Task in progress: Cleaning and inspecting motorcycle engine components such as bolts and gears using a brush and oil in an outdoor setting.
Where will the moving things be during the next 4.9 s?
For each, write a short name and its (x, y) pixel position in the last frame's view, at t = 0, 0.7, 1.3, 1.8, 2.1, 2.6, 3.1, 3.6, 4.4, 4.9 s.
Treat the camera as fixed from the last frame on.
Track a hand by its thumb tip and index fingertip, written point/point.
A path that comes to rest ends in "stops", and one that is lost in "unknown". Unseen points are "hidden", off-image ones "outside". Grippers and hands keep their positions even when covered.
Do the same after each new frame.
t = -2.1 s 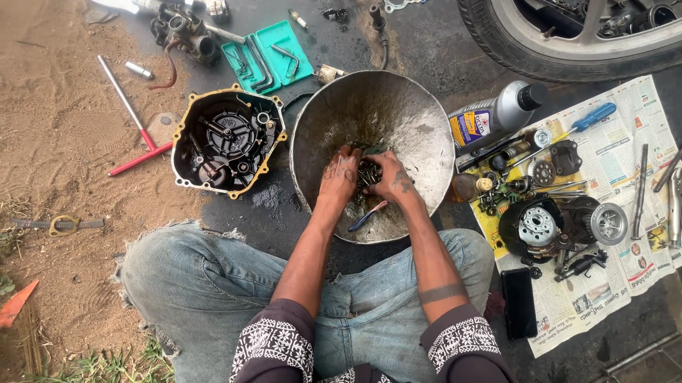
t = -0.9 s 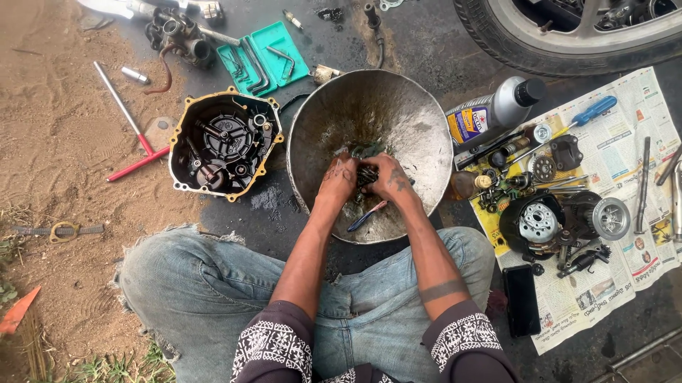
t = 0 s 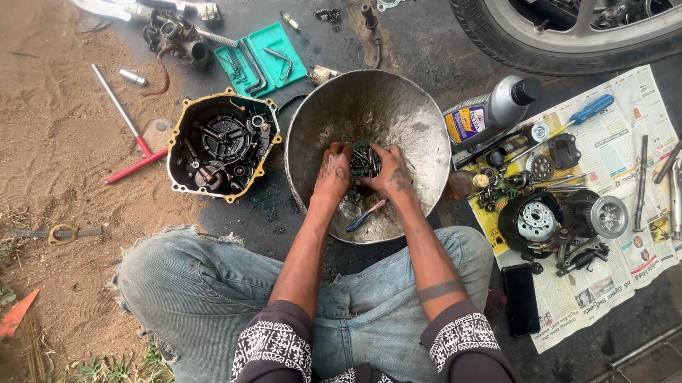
bunch of metal bolts: (364, 163) (355, 179) (360, 177) (364, 172) (362, 172) (364, 174) (365, 174) (355, 162) (346, 160) (352, 163)
green scouring pad: (361, 150) (369, 151) (363, 152) (362, 156) (360, 155) (362, 152) (361, 152) (351, 151) (347, 153) (359, 152)
left hand: (343, 168)/(353, 147) (340, 165)/(346, 153) (342, 168)/(347, 161) (346, 168)/(353, 157) (346, 169)/(351, 164) (348, 171)/(353, 162) (346, 168)/(354, 156) (325, 153)/(334, 140) (328, 154)/(335, 141) (336, 165)/(347, 148)
right hand: (360, 184)/(371, 147) (362, 183)/(358, 162) (365, 179)/(358, 167) (367, 190)/(366, 152) (360, 196)/(365, 155) (367, 188)/(362, 159) (364, 186)/(365, 158) (357, 180)/(370, 147) (368, 181)/(347, 165) (363, 180)/(350, 167)

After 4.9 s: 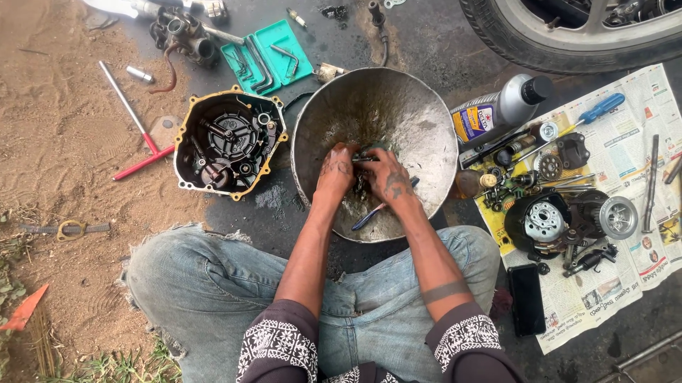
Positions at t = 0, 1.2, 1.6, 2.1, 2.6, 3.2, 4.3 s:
left hand: (346, 163)/(357, 147) (348, 162)/(351, 160) (343, 162)/(350, 149) (343, 164)/(351, 147) (347, 168)/(350, 161) (344, 162)/(348, 156) (343, 158)/(348, 147)
right hand: (372, 179)/(359, 165) (359, 193)/(365, 153) (361, 181)/(362, 159) (368, 177)/(366, 156) (358, 199)/(359, 158) (363, 178)/(363, 159) (357, 180)/(355, 157)

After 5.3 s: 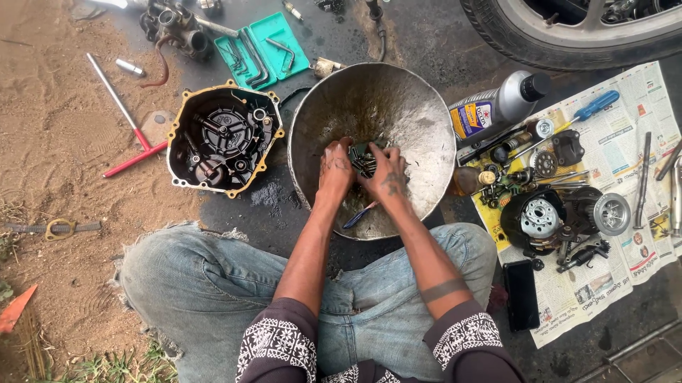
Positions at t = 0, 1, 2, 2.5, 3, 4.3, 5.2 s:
green scouring pad: (360, 151) (364, 153) (368, 147) (357, 154) (357, 154) (363, 171) (366, 150)
left hand: (344, 157)/(349, 141) (344, 162)/(344, 151) (354, 169)/(351, 149) (345, 163)/(349, 144) (350, 167)/(349, 143) (350, 162)/(356, 152) (354, 167)/(358, 158)
right hand: (356, 178)/(370, 150) (360, 179)/(374, 147) (359, 175)/(362, 154) (354, 175)/(370, 142) (359, 174)/(362, 152) (365, 176)/(368, 152) (369, 185)/(366, 153)

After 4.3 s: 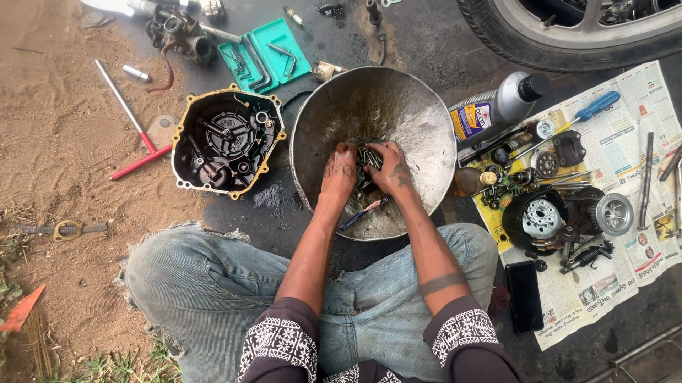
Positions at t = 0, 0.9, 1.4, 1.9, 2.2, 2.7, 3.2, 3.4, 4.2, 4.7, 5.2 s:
green scouring pad: (362, 170) (365, 148) (363, 154) (359, 153) (356, 166) (357, 153) (363, 150) (376, 158) (365, 172) (367, 154) (364, 152)
left hand: (349, 161)/(355, 151) (353, 166)/(356, 157) (336, 156)/(344, 145) (335, 158)/(345, 144) (336, 159)/(344, 144) (339, 162)/(346, 145) (345, 161)/(353, 154) (348, 160)/(354, 153) (341, 167)/(348, 156) (349, 167)/(355, 152) (350, 167)/(355, 158)
right hand: (365, 175)/(366, 151) (368, 183)/(365, 152) (378, 160)/(379, 144) (376, 164)/(373, 154) (356, 182)/(356, 152) (359, 179)/(358, 157) (366, 182)/(371, 152) (365, 176)/(377, 141) (368, 190)/(372, 140) (368, 188)/(366, 153) (371, 187)/(374, 157)

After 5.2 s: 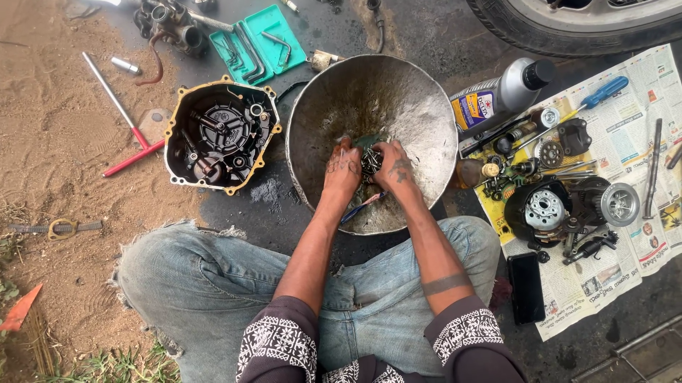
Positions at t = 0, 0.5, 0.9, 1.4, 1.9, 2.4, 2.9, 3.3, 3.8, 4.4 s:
bunch of metal bolts: (371, 161) (371, 160) (369, 156) (356, 153) (346, 148) (342, 145) (340, 147) (337, 147) (340, 148) (355, 152)
green scouring pad: (367, 144) (367, 144) (368, 146) (370, 150) (372, 154) (372, 154) (372, 154) (367, 157) (370, 152) (382, 157)
left hand: (353, 159)/(358, 150) (362, 165)/(362, 153) (367, 164)/(362, 149) (339, 132)/(356, 140) (335, 131)/(350, 131) (327, 133)/(346, 127) (325, 131)/(344, 131) (322, 133)/(342, 129) (325, 132)/(346, 130) (343, 133)/(361, 136)
right hand: (374, 180)/(377, 149) (368, 173)/(369, 153) (370, 171)/(368, 147) (367, 166)/(357, 143) (389, 161)/(385, 145) (370, 181)/(367, 168) (371, 168)/(370, 162) (373, 165)/(371, 158) (377, 164)/(375, 156) (383, 146)/(379, 135)

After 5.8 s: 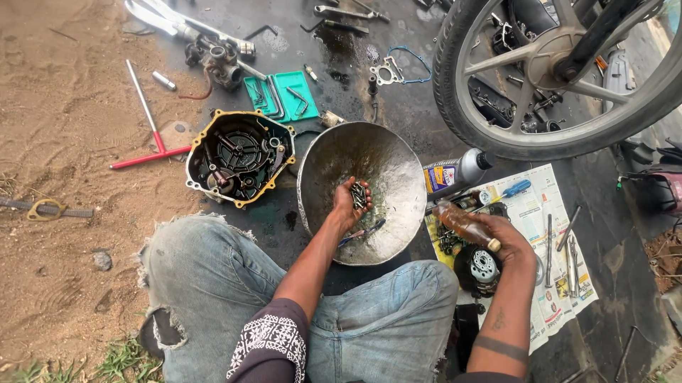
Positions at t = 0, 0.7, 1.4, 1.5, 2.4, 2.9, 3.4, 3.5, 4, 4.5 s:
bunch of metal bolts: (359, 196) (365, 200) (370, 196) (367, 196) (365, 195) (365, 194) (370, 191) stops
clear plastic bottle of amber liquid: (464, 224) (436, 213) (437, 213) (438, 212) (444, 213) (445, 213) (451, 212) (448, 212) (451, 207) (453, 204)
left hand: (352, 180)/(366, 185) (360, 178)/(369, 189) (365, 176)/(375, 185) (365, 178)/(372, 186) (360, 175)/(373, 179) (356, 177)/(376, 177) (362, 173)/(382, 173) (367, 173)/(385, 172) (371, 173)/(389, 177) (369, 172)/(389, 178)
right hand: (473, 217)/(468, 220) (423, 212)/(442, 206) (427, 212)/(445, 210) (427, 212)/(446, 209) (436, 213)/(453, 210) (437, 213)/(455, 208) (442, 212)/(459, 211) (443, 212)/(460, 211) (445, 205)/(458, 203) (448, 202)/(462, 199)

